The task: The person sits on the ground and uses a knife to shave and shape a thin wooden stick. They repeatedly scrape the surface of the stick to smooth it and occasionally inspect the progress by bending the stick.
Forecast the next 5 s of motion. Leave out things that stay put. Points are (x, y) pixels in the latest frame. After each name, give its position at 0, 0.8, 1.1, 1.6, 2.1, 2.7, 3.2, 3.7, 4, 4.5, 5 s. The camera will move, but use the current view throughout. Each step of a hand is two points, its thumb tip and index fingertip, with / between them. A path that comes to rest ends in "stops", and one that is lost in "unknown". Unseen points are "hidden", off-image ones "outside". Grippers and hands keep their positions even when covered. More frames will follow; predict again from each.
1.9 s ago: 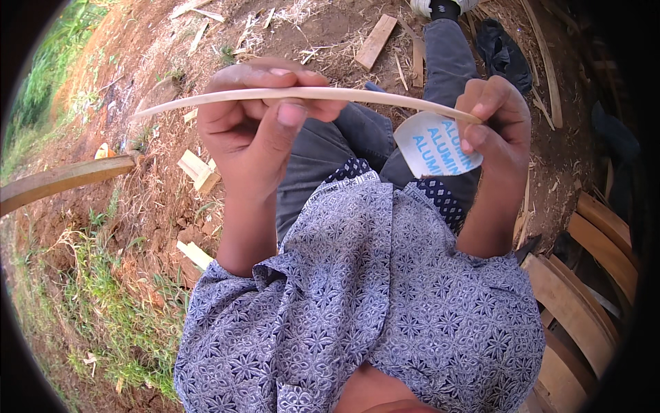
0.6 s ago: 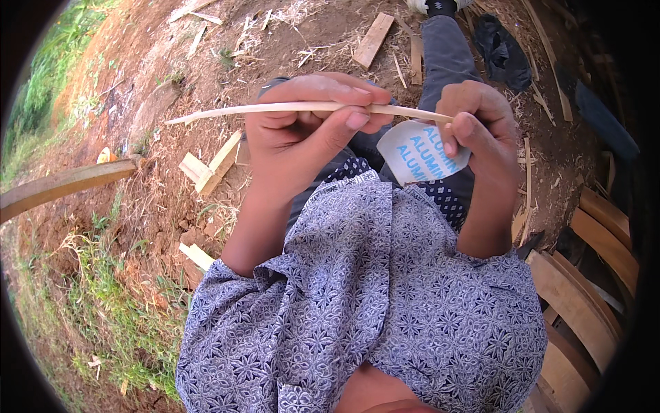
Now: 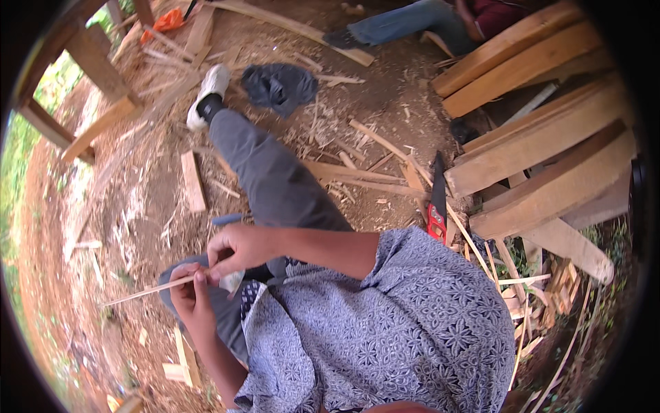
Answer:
thin wooden stick: (165, 286) (189, 232) (179, 228) (163, 220) stops
piece of sandpaper with printed backing: (232, 280) (235, 234) (206, 202) (190, 176) (201, 203) (191, 204) (188, 214) (159, 231) (171, 223) stops
left hand: (199, 272)/(195, 262) (179, 254)/(177, 257) (163, 228)/(159, 227) (155, 230)/(151, 222) (155, 231)/(152, 234) (152, 234)/(149, 234) (154, 233)/(151, 235) (154, 233)/(151, 237) (156, 233)/(151, 237) (152, 234)/(147, 233) (155, 235)/(152, 235)
right hand: (218, 278)/(219, 272) (219, 227)/(207, 212) (194, 201)/(187, 184) (182, 172)/(184, 169) (191, 206)/(194, 190) (194, 208)/(185, 192) (189, 218)/(176, 204) (174, 229)/(157, 216) stops

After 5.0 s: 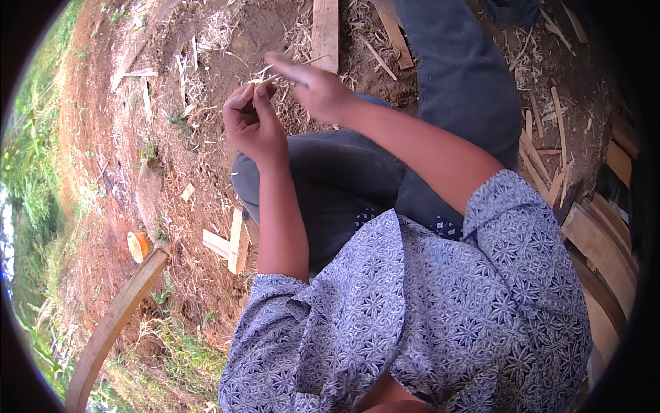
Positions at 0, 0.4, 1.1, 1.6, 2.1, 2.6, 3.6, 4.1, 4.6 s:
thin wooden stick: (278, 76) (290, 69) (280, 79) (277, 78) (281, 75) (288, 61) (275, 63) (286, 57) (285, 60)
piece of sandpaper with printed backing: (292, 77) (274, 84) (288, 76) (284, 80) (309, 67) (309, 62) (288, 64) (306, 59) (292, 64)
left hand: (259, 92)/(254, 92) (257, 91)/(251, 92) (261, 91)/(255, 94) (258, 90)/(250, 94) (262, 86)/(255, 86) (253, 70)/(264, 63) (249, 69)/(236, 53) (244, 64)/(262, 57) (243, 66)/(268, 59)
right hand: (297, 87)/(273, 58) (296, 88)/(268, 59) (302, 84)/(277, 56) (300, 85)/(274, 56) (314, 76)/(298, 49) (311, 68)/(297, 40) (292, 74)/(271, 45) (309, 67)/(292, 41) (300, 71)/(277, 43)

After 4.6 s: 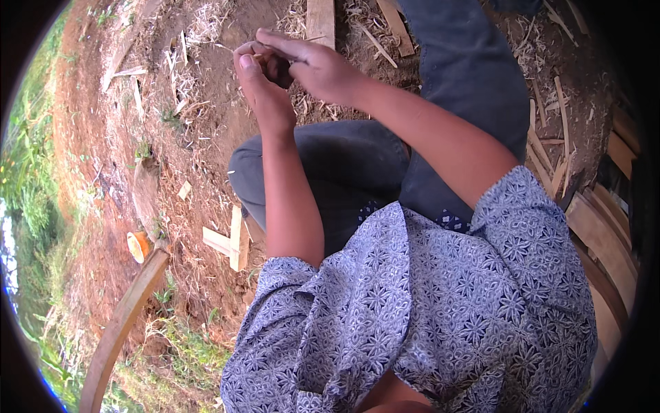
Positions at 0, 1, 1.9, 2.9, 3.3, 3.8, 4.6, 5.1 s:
piece of sandpaper with printed backing: (287, 55) (282, 66) (288, 51) (260, 63) (291, 49) (289, 53) (259, 71) (257, 68)
left hand: (233, 59)/(260, 50) (241, 58)/(261, 63) (241, 58)/(286, 37) (227, 63)/(288, 38) (226, 64)/(290, 37) (224, 64)/(270, 34) (219, 71)/(265, 35) (220, 70)/(270, 37)
right hand: (295, 62)/(270, 32) (301, 74)/(271, 43) (298, 64)/(267, 31) (281, 66)/(258, 35) (294, 64)/(271, 32) (293, 61)/(274, 32) (285, 68)/(261, 42) (286, 69)/(262, 38)

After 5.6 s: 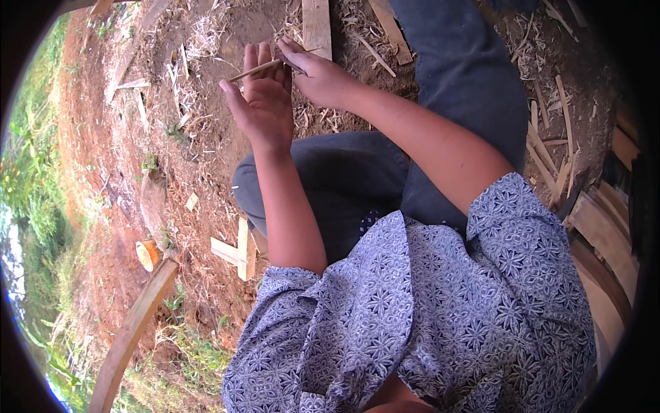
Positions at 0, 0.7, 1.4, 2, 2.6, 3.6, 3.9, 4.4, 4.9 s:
piece of sandpaper with printed backing: (294, 66) (309, 52) (304, 53) (287, 66) (265, 75) (263, 82) (273, 78) (322, 38) (320, 43)
left hand: (215, 84)/(254, 42) (220, 81)/(251, 38) (217, 84)/(234, 45) (222, 80)/(232, 44) (227, 78)/(221, 48) (231, 81)/(234, 50) (239, 78)/(240, 49) (235, 79)/(260, 75) (233, 86)/(277, 75)
right hand: (298, 72)/(283, 40) (298, 59)/(298, 35) (296, 56)/(298, 38) (283, 79)/(272, 46) (277, 71)/(272, 59) (269, 89)/(257, 68) (276, 83)/(267, 61) (310, 39)/(311, 25) (305, 47)/(307, 34)

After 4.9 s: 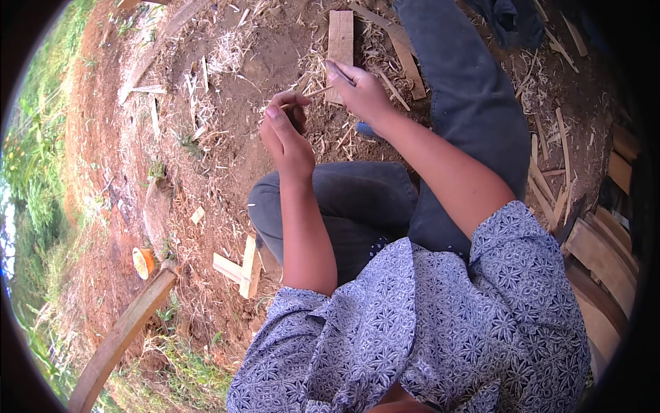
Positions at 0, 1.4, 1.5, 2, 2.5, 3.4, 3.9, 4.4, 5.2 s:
piece of sandpaper with printed backing: (342, 74) (320, 98) (298, 107) (292, 96) (304, 88) (324, 88) (317, 91) (311, 94) (294, 98)
left hand: (265, 107)/(304, 101) (257, 110)/(287, 114) (262, 111)/(292, 117) (258, 107)/(285, 105) (264, 100)/(288, 99) (261, 105)/(286, 108) stops
right hand: (329, 77)/(330, 63) (314, 93)/(308, 85) (306, 104)/(293, 89) (303, 101)/(289, 86) (307, 90)/(292, 79) (316, 89)/(306, 76) (317, 92)/(307, 79) (309, 98)/(296, 82) (298, 103)/(283, 83)

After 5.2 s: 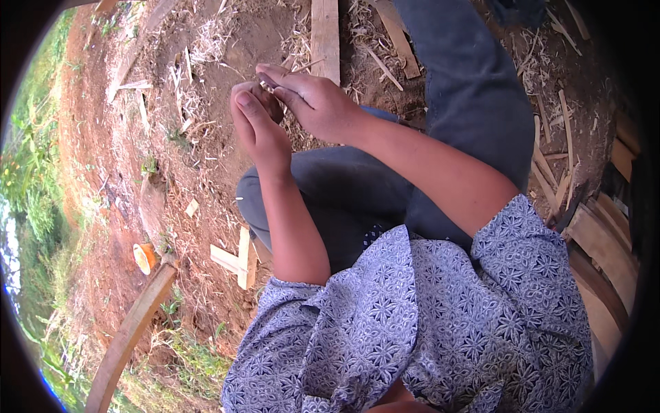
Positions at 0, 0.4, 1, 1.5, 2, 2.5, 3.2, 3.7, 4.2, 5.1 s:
thin wooden stick: (294, 71) (285, 75) (276, 84) (273, 86) (275, 83) (280, 79) (277, 93) (285, 85) (293, 78) (285, 77)
piece of sandpaper with printed backing: (275, 84) (312, 74) (286, 87) (286, 85) (292, 81) (302, 76) (302, 92) (298, 90) (300, 94) (322, 73)
left hand: (236, 94)/(265, 95) (247, 89)/(269, 98) (242, 91)/(266, 106) (235, 90)/(263, 103) (231, 93)/(260, 102) (233, 96)/(259, 102) (246, 96)/(275, 99) (254, 98)/(275, 98) (258, 102)/(275, 101) (246, 90)/(276, 92)
right hand: (280, 89)/(263, 68) (300, 72)/(294, 58) (287, 87)/(273, 70) (283, 88)/(265, 71) (286, 85)/(271, 68) (302, 78)/(288, 62) (288, 90)/(271, 73) (294, 87)/(280, 73) (295, 91)/(280, 74) (323, 78)/(302, 58)

